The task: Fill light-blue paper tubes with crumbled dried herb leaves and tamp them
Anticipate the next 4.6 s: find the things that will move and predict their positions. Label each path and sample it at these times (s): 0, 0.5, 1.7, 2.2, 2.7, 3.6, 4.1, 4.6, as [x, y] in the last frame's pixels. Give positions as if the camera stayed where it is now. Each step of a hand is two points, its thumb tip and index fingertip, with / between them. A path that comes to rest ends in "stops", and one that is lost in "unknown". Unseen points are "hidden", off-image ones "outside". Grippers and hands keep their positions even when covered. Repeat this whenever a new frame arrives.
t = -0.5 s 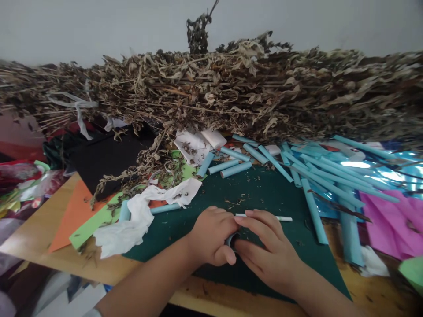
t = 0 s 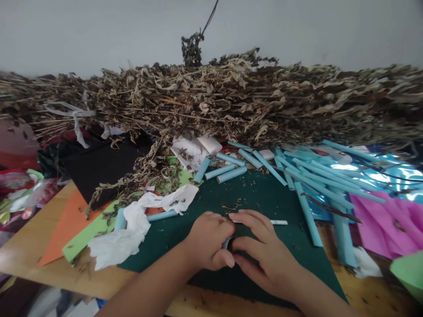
wide light-blue paper tube: [227, 243] hidden hidden [233, 241] [236, 244] [232, 244] [225, 241] [221, 242]
left hand: [235, 267]/[233, 239] [251, 265]/[241, 240] [245, 256]/[246, 236] [242, 251]/[235, 247] [250, 258]/[244, 245] [227, 252]/[245, 245] [209, 229]/[231, 249] [208, 230]/[230, 250]
right hand: [237, 252]/[233, 253] [238, 251]/[239, 256] [239, 253]/[233, 254] [238, 248]/[239, 251] [241, 251]/[237, 252] [242, 246]/[239, 259] [261, 189]/[258, 185] [263, 172]/[263, 166]

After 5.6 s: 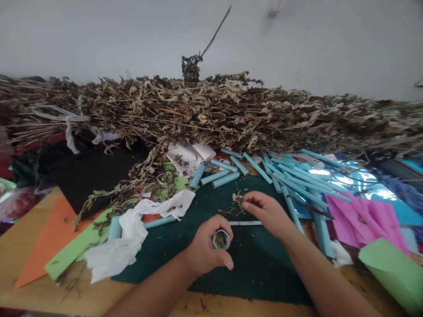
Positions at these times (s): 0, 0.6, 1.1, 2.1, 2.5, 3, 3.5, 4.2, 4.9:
wide light-blue paper tube: [221, 240] [223, 230] [223, 233] [220, 240] [220, 244] [222, 234] [222, 240] [227, 244] [225, 241]
small clump of dried herb leaves: [239, 201] [235, 222] [234, 226] [232, 223] [233, 229] [238, 223] [238, 227] [236, 224] [241, 227]
left hand: [230, 268]/[228, 240] [244, 246]/[233, 203] [236, 233]/[238, 217] [238, 227]/[229, 225] [245, 237]/[237, 232] [234, 230]/[236, 226] [235, 236]/[238, 233] [233, 231]/[237, 231] [237, 238]/[240, 230]
right hand: [242, 204]/[242, 204] [238, 226]/[237, 224] [236, 226]/[236, 223] [238, 237]/[231, 222] [237, 233]/[229, 218] [244, 221]/[236, 225] [241, 224]/[241, 237] [234, 222]/[234, 232] [243, 228]/[245, 238]

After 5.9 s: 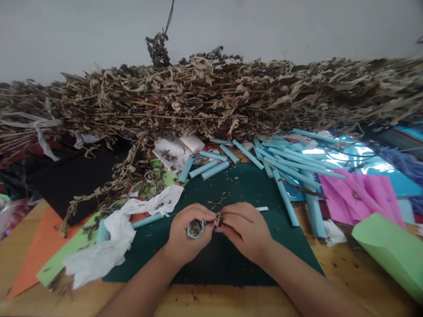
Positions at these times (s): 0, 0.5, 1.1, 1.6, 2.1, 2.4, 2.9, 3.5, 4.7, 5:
wide light-blue paper tube: [195, 229] [203, 225] [204, 247] [204, 239] [214, 243] [215, 235] [215, 232] [209, 228] [211, 236] [217, 232]
small clump of dried herb leaves: [217, 220] [222, 204] [224, 206] [226, 208] [211, 244] [211, 237] [207, 234] hidden hidden hidden
left hand: [210, 224]/[215, 223] [220, 227]/[221, 210] [210, 225]/[220, 207] [222, 239]/[225, 210] [235, 255]/[223, 249] [232, 249]/[230, 241] [231, 245]/[229, 237] [212, 237]/[217, 235] [229, 280]/[228, 240] [237, 254]/[223, 238]
right hand: [217, 224]/[217, 223] [227, 210]/[221, 202] [230, 208]/[221, 205] [229, 209]/[226, 208] [222, 251]/[219, 253] [215, 239]/[212, 244] [214, 235]/[214, 244] [224, 240]/[211, 238] [215, 242]/[211, 242] [245, 222]/[228, 208]

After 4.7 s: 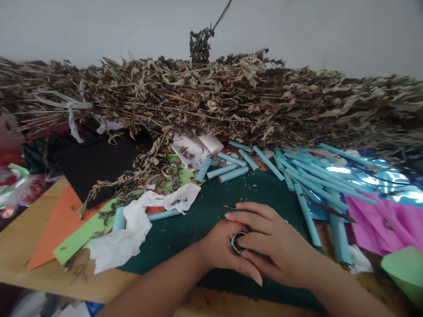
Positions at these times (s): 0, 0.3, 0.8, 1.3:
wide light-blue paper tube: [238, 242] [241, 239] [241, 248] [242, 254]
thin white stick: [260, 225] [260, 225] [259, 204] [323, 264]
left hand: [263, 293]/[255, 249] [265, 265]/[248, 246] [258, 260]/[249, 257] [255, 268]/[260, 263]
right hand: [242, 249]/[237, 248] [281, 234]/[261, 217] [263, 206]/[261, 208] unknown

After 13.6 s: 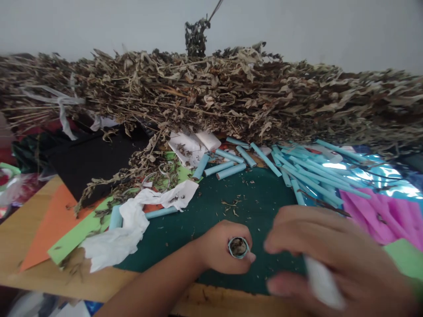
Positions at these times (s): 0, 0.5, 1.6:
thin white stick: [321, 280] [241, 261] [349, 259]
right hand: [267, 282]/[276, 277] [242, 254]/[239, 262] [418, 244]/[329, 272]

